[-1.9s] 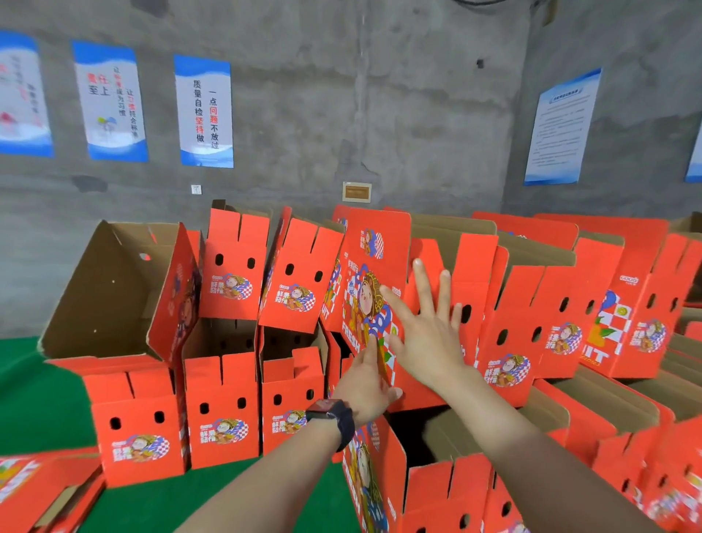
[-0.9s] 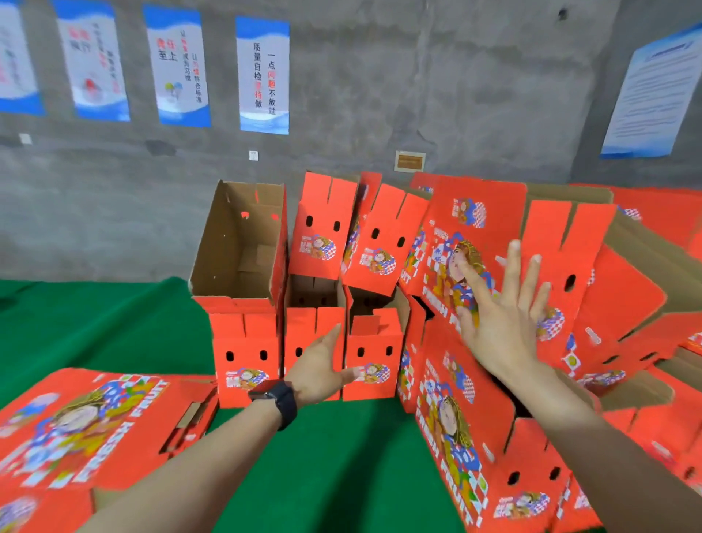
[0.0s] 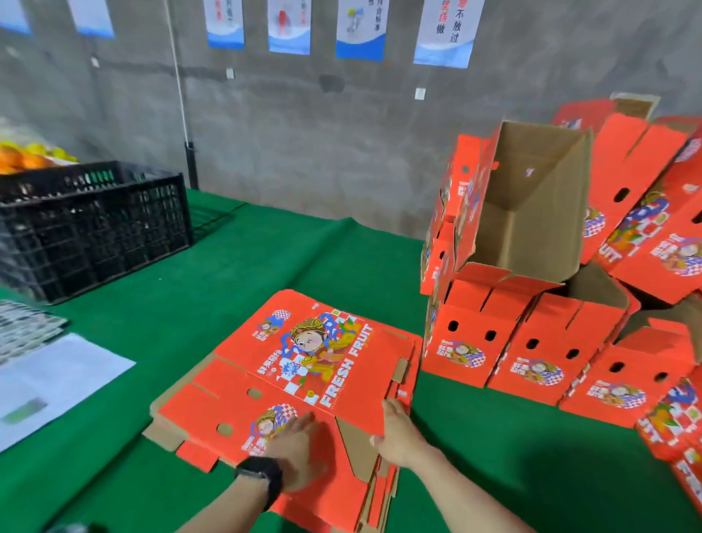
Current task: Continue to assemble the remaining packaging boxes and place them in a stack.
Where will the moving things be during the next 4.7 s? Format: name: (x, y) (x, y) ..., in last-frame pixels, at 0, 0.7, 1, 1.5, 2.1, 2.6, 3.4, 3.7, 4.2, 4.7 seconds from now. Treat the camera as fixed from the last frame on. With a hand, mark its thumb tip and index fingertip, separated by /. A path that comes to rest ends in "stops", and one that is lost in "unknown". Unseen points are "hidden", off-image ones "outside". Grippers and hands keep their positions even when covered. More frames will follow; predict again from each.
red fruit packaging box: (287, 390) (288, 389) (292, 377) (394, 397) (588, 472) (583, 480) (593, 469) (582, 467) (578, 457) (580, 455)
left hand: (326, 460)/(325, 415) (340, 463)/(321, 412) (348, 409)/(311, 372) (363, 323)/(341, 308) (582, 417)/(559, 384) (610, 414)/(510, 401) (541, 386)/(510, 358) (534, 416)/(526, 376) (549, 416)/(567, 360) (595, 407)/(593, 359)
right hand: (371, 433)/(384, 395) (372, 414)/(382, 412) (374, 370)/(376, 365) (480, 319)/(475, 307) outside outside outside outside outside outside

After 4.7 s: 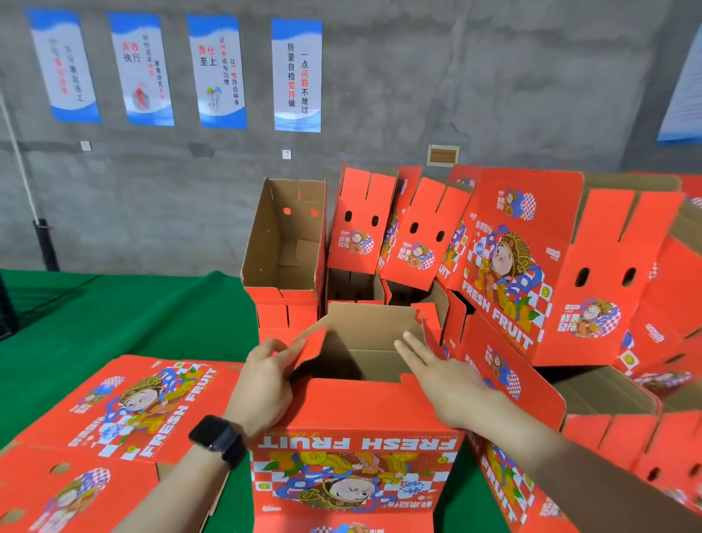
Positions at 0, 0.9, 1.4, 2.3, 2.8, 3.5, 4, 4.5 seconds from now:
red fruit packaging box: (353, 418) (358, 414) (364, 414) (365, 434) (358, 424) (348, 409) (357, 409) (397, 431)
left hand: (306, 370)/(307, 337) (315, 367)/(321, 323) (301, 368)/(305, 330) (336, 381)/(321, 346) unknown
right hand: (452, 389)/(399, 331) (428, 395)/(410, 353) (414, 370)/(408, 332) (396, 380)/(402, 345) unknown

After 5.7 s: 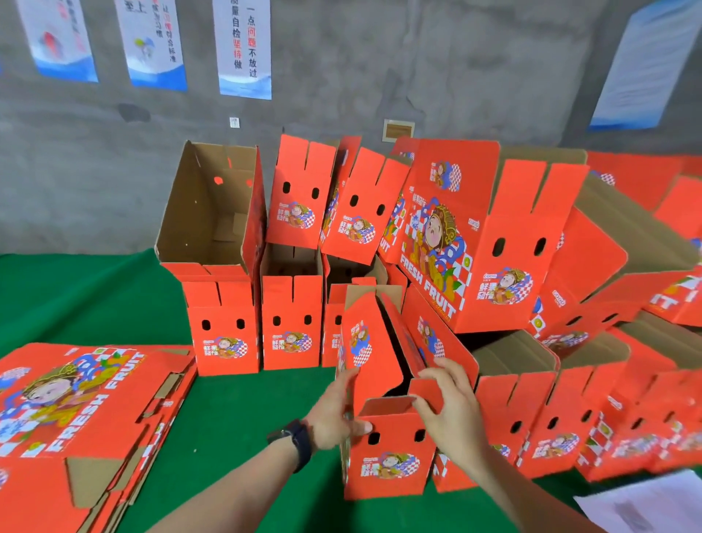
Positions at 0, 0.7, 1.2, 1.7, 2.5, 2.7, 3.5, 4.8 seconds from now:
red fruit packaging box: (386, 390) (420, 383) (419, 372) stops
red fruit packaging box: (71, 429) (71, 429) (71, 429) (4, 448) outside outside (141, 430) (195, 450)
left hand: (370, 428)/(360, 369) (298, 446)/(291, 410) (66, 508)/(68, 501) (75, 520)/(102, 458) (45, 492)/(55, 434) (83, 427)/(72, 414) outside/(36, 336) (27, 437)/(60, 409)
right hand: (417, 400)/(419, 377) (387, 380)/(390, 377) (294, 370)/(297, 335) (244, 376)/(244, 339) (79, 369)/(94, 373) (68, 350)/(77, 335) (207, 337)/(200, 327) (290, 383)/(317, 319)

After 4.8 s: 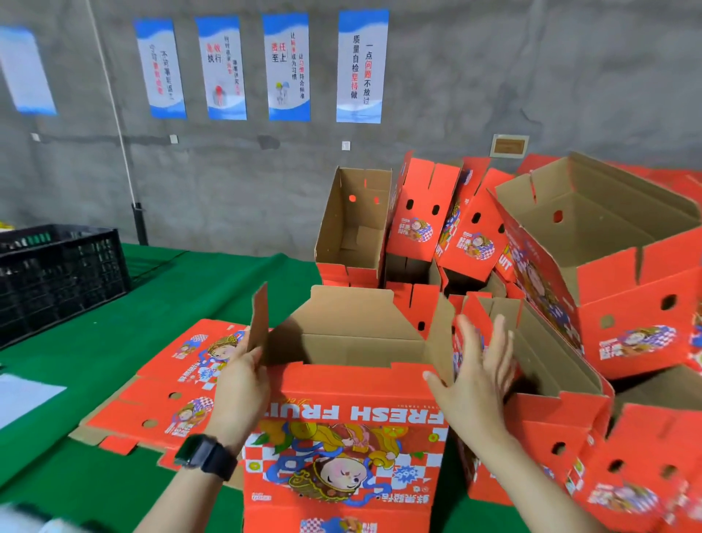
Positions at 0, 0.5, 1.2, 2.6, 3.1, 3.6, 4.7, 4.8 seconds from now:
red fruit packaging box: (346, 412) (347, 407) (344, 392) (346, 413) (346, 418) (342, 382) (417, 408) (418, 407)
left hand: (254, 372)/(268, 358) (290, 356)/(291, 327) (301, 356)/(326, 305) (315, 371)/(306, 343) (291, 331)/(270, 351) (261, 294)/(241, 332) (409, 395)/(392, 368) (405, 377)/(388, 355)
right hand: (427, 371)/(455, 319) (434, 377)/(421, 353) (432, 375)/(416, 348) (377, 369)/(390, 332) (428, 343)/(417, 371) (427, 319)/(409, 348) outside/(373, 492) outside/(366, 492)

